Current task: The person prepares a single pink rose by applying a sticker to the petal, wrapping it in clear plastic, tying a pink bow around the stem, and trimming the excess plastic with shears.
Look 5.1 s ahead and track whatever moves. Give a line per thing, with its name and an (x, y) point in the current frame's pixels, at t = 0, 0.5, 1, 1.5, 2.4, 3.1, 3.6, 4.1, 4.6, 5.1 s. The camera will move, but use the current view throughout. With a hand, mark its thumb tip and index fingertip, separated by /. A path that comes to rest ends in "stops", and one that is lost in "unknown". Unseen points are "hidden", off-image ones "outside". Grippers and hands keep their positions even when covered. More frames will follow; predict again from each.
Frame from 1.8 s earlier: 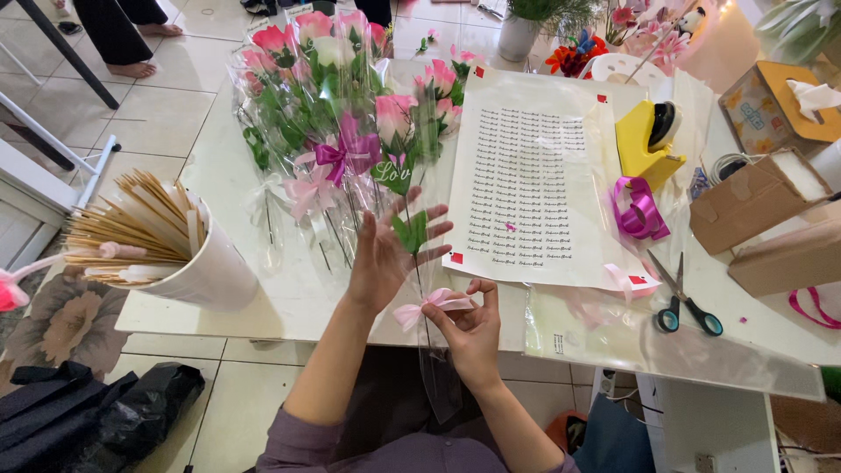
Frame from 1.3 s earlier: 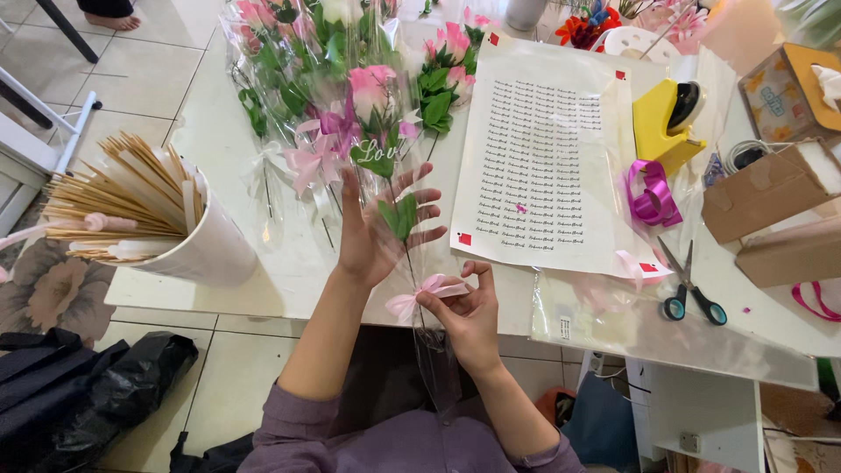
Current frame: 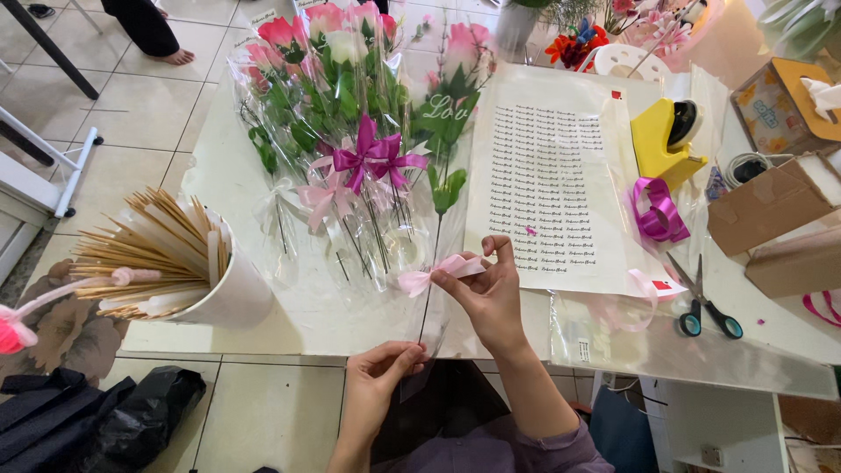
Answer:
pink rose in clear sleeve with pink bow: (442, 204) (417, 208) (440, 208) (466, 204) (490, 205) (474, 224) (491, 232) (487, 234) (472, 221) (476, 226)
left hand: (418, 350)/(423, 349) (414, 352)/(419, 348) (412, 353)/(417, 346) (417, 367)/(424, 365) (428, 376)/(434, 355) (463, 326)/(458, 305) (471, 333)/(467, 313) (474, 333)/(469, 316) (469, 323)/(465, 309) (480, 341)/(456, 297)
right hand: (438, 275)/(482, 257) (421, 279)/(468, 258) (434, 273)/(480, 255) (456, 270)/(500, 252) (479, 271)/(523, 253) (500, 288)/(512, 260) (480, 311)/(508, 254) (472, 302)/(518, 275) (496, 316)/(531, 264) (475, 303)/(507, 262)

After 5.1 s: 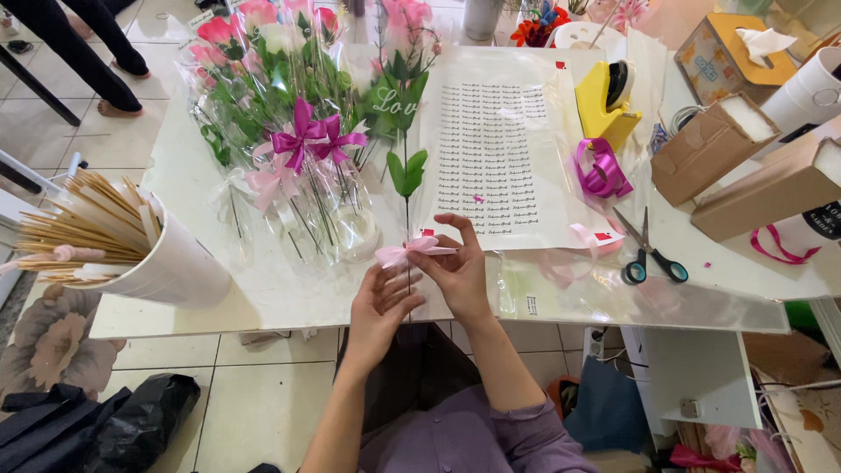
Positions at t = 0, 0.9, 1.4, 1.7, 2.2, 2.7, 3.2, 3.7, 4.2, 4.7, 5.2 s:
pink rose in clear sleeve with pink bow: (406, 188) (377, 255) (400, 243) (402, 260) (404, 261) (401, 270) (399, 278) (405, 239) (404, 229) (405, 231) (406, 223)
left hand: (421, 296)/(399, 259) (297, 159)/(363, 141) (342, 224)/(344, 201) (305, 144)/(290, 89) (296, 154)/(276, 123) (271, 203)/(246, 168) (283, 194)/(286, 177) (284, 174)/(252, 129) (396, 245)/(395, 231) (401, 245)/(396, 239) (387, 244)/(400, 235)
right hand: (409, 259)/(437, 218) (402, 315)/(425, 278) (420, 304)/(444, 271) (444, 321)/(427, 282) (451, 323)/(429, 281) (454, 321)/(448, 282) (442, 327)/(464, 298) (424, 297)/(458, 271) (419, 287)/(455, 263) (415, 287)/(449, 263) (414, 280)/(447, 256)

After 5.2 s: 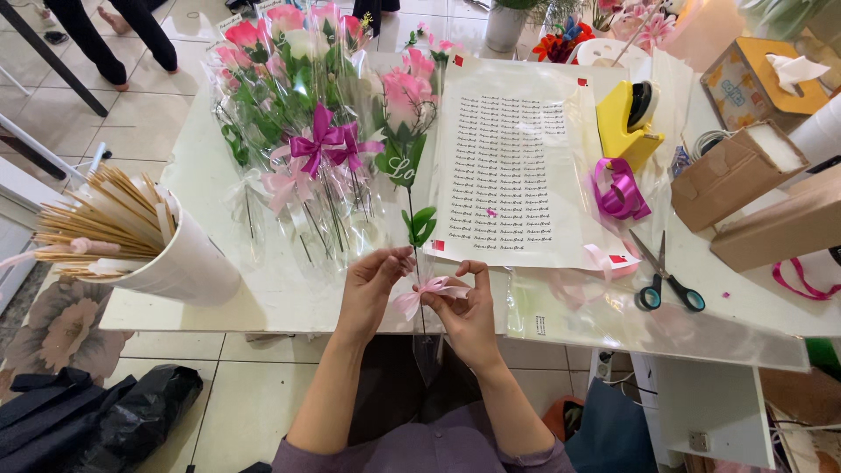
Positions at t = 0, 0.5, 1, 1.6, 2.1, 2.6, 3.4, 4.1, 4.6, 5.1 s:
pink rose in clear sleeve with pink bow: (417, 236) (419, 234) (412, 243) (415, 241) (414, 250) (413, 245) (415, 251) (400, 244) (382, 200) (352, 167)
left hand: (396, 256)/(410, 248) (409, 263)/(410, 248) (400, 264)/(399, 249) (387, 256)/(400, 253) (396, 267)/(396, 258) (320, 185)/(312, 150) (323, 125)/(320, 129) (372, 192)/(399, 172) (293, 188)/(325, 169) (319, 245)/(314, 220)
right hand: (421, 295)/(456, 274) (421, 295)/(455, 275) (421, 306)/(455, 280) (421, 300)/(459, 283) (416, 305)/(454, 287) (424, 307)/(463, 289) (435, 310)/(467, 294) (412, 305)/(448, 282) (396, 264)/(423, 238) (360, 228)/(390, 202)

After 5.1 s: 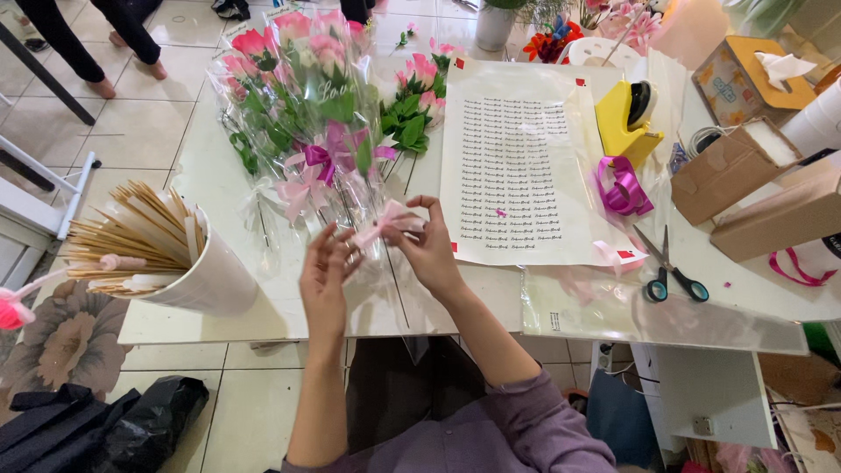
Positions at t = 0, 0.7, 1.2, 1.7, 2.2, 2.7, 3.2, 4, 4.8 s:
pink rose in clear sleeve with pink bow: (365, 171) (453, 277) (440, 296) (419, 150) stops
small printed label sticker: hidden hidden hidden hidden hidden (550, 246) (545, 244) (558, 248) (474, 264)
left hand: (340, 250)/(333, 225) (350, 211)/(344, 207) (312, 222)/(333, 237) (370, 317)/(370, 302) (398, 312)/(409, 317) (531, 241)/(533, 242) (533, 239)/(534, 240) (513, 210)/(512, 187) (470, 285)/(483, 307)
right hand: (379, 231)/(407, 205) (503, 323)/(509, 280) (496, 340)/(495, 295) (427, 194)/(449, 173) (600, 234)/(589, 240) (540, 249)/(562, 261) (545, 249)/(571, 259) (553, 247)/(560, 260) (486, 269)/(486, 272)

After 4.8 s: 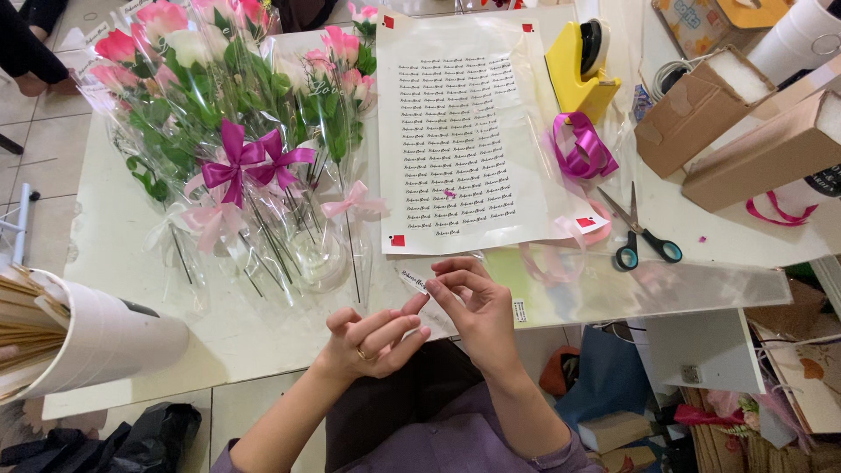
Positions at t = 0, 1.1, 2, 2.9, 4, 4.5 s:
pink rose in clear sleeve with pink bow: (336, 155) (336, 155) (336, 155) (476, 276) (458, 288) (463, 292)
small printed label sticker: (414, 281) (406, 305) hidden (621, 228) (358, 337) (350, 345)
left hand: (415, 303)/(426, 333) (400, 288)/(402, 295) (294, 310)/(283, 295) (344, 267)/(339, 267) (339, 337)/(357, 332) (339, 340)/(360, 335)
right hand: (428, 284)/(429, 286) (417, 304)/(422, 306) (360, 254)/(416, 188) (606, 334)/(622, 242) (348, 317)/(366, 319) (336, 329)/(356, 329)

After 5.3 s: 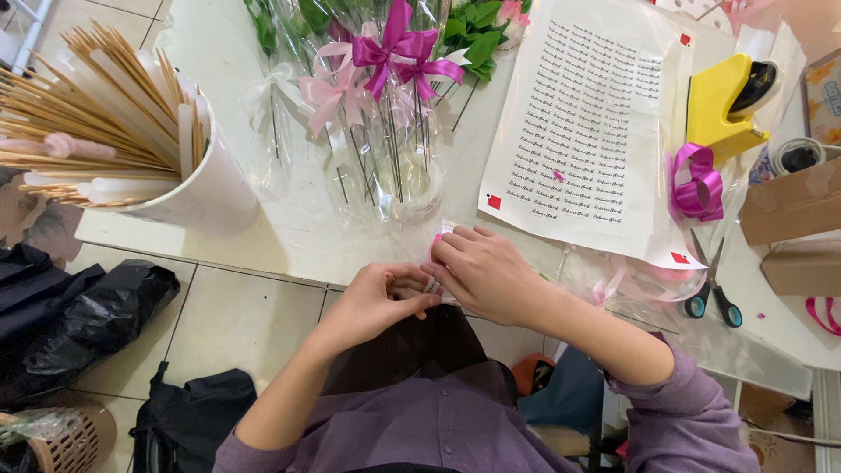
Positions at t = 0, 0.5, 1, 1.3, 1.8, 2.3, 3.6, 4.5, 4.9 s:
pink rose in clear sleeve with pink bow: (559, 273) (563, 281) (527, 286) (529, 289) (535, 291) (565, 293) (542, 290) outside outside
left hand: (433, 301)/(440, 285) (427, 300)/(431, 289) (434, 307)/(437, 299) (430, 308)/(431, 299) (449, 279)/(446, 287) (443, 297)/(445, 288) (414, 300)/(407, 282) (376, 264)/(381, 256) (371, 258)/(383, 250)
right hand: (427, 269)/(444, 270) (435, 256)/(443, 223) (496, 269)/(503, 236) (492, 271)/(501, 239) (488, 275)/(501, 243) (451, 302)/(439, 270) (621, 336)/(622, 297) (588, 92)/(577, 65) (437, 55)/(436, 47)

